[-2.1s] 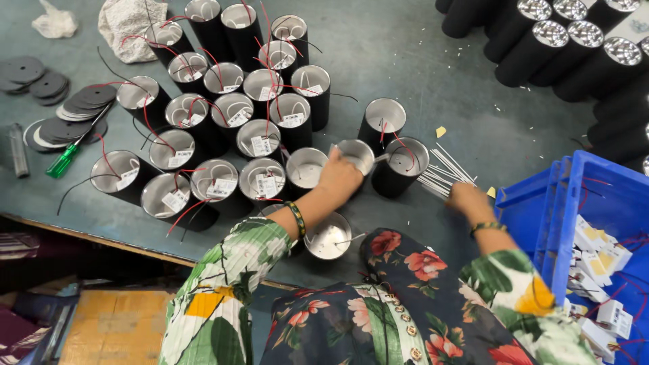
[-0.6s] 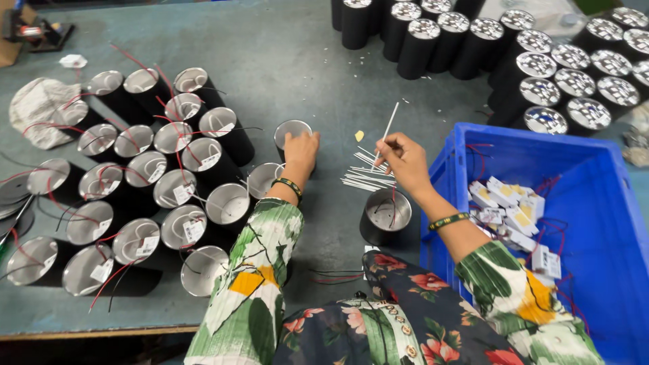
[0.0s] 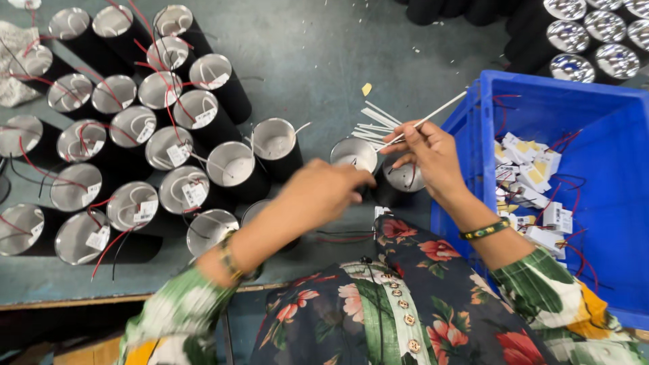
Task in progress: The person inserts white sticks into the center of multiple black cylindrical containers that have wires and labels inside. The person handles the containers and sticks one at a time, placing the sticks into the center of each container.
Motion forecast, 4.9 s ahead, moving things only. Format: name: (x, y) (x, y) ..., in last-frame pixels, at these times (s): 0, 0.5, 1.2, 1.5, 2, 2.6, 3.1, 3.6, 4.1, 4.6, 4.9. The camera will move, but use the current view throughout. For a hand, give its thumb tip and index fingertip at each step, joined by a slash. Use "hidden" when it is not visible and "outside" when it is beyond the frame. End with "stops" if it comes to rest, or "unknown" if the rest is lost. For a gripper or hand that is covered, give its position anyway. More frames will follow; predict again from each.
black cylindrical container with wires: (354, 164) (358, 172) (361, 195) (353, 203) (354, 200) (366, 214) (369, 217) stops
thin white stick: (422, 122) (414, 145) (423, 139) (409, 132) (395, 144) (428, 129) (420, 155) (414, 159) (413, 156) (402, 166) (387, 190)
left hand: (355, 205)/(363, 189) (368, 215)/(368, 203) (372, 209)/(374, 198) (333, 205)/(340, 195) (355, 211)/(356, 207) (363, 207)/(367, 199) (371, 199)/(368, 198) (372, 204)/(372, 200) stops
right hand: (408, 125)/(398, 130) (393, 148)/(390, 143) (395, 142)/(392, 138) (392, 145)/(389, 144) (379, 156)/(379, 154) (408, 140)/(399, 141) (402, 169)/(397, 169) (397, 172)/(392, 171) (397, 170)/(392, 169) (389, 180)/(386, 179) (378, 199)/(378, 194)

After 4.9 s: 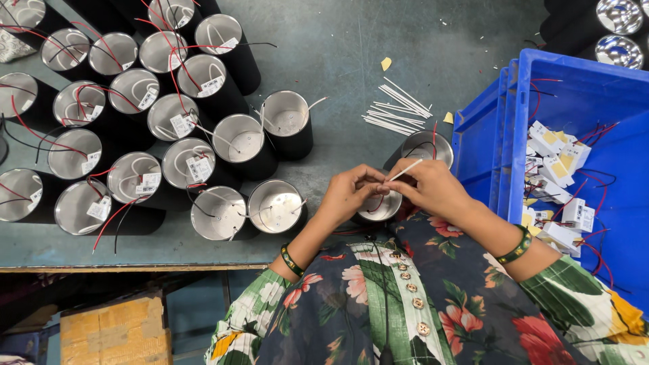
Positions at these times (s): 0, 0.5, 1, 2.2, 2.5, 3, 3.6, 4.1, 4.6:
black cylindrical container with wires: (378, 203) (376, 200) (354, 204) (361, 197) (362, 195) (363, 192) stops
thin white stick: (400, 174) (414, 157) (382, 163) (384, 179) (382, 190) (384, 196) (387, 192) (386, 184) (386, 186)
left hand: (379, 183)/(383, 178) (376, 188)/(373, 174) (355, 211)/(358, 200) (367, 214)/(367, 209) (368, 209)/(371, 204) (369, 205)/(374, 192) (370, 211)/(372, 208) (373, 203)/(373, 200) (368, 205)/(368, 202)
right hand: (389, 183)/(389, 177) (396, 180)/(396, 178) (368, 192)/(367, 188) (376, 201)/(375, 196) (377, 203)/(378, 198) (377, 210)/(382, 203) (379, 208)/(388, 199) (377, 206)/(384, 194) (382, 192)/(382, 187)

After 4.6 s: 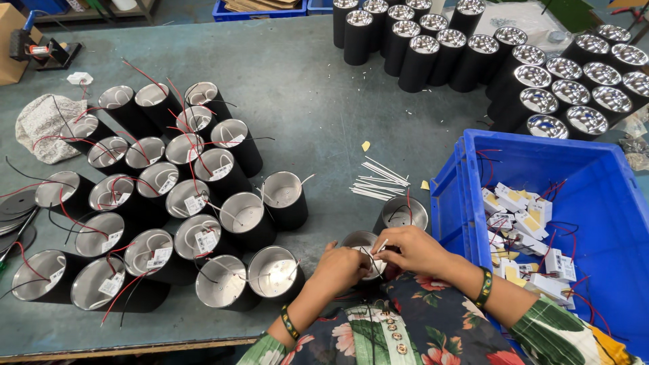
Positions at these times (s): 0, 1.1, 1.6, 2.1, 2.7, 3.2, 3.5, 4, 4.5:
black cylindrical container with wires: (363, 257) (361, 256) (364, 257) (364, 256) (364, 259) (368, 261) (369, 263) (369, 269) (371, 263)
thin white stick: (379, 250) (386, 246) (382, 243) (388, 255) (384, 267) (391, 255) (396, 273) (386, 281) (389, 264)
left hand: (366, 273)/(366, 269) (371, 267)/(373, 260) (366, 268)/(364, 262) (363, 260)/(364, 259) (368, 273)/(375, 269) (375, 265)/(374, 255) (379, 276)/(382, 269) (373, 278)/(370, 275) (374, 280)/(369, 270)
right hand: (376, 257)/(375, 253) (374, 260)/(380, 247) (376, 240)/(375, 223) (384, 232)/(378, 213) (402, 205)/(398, 199) (398, 214)/(396, 205) (417, 281)/(413, 270) outside outside/(463, 343)

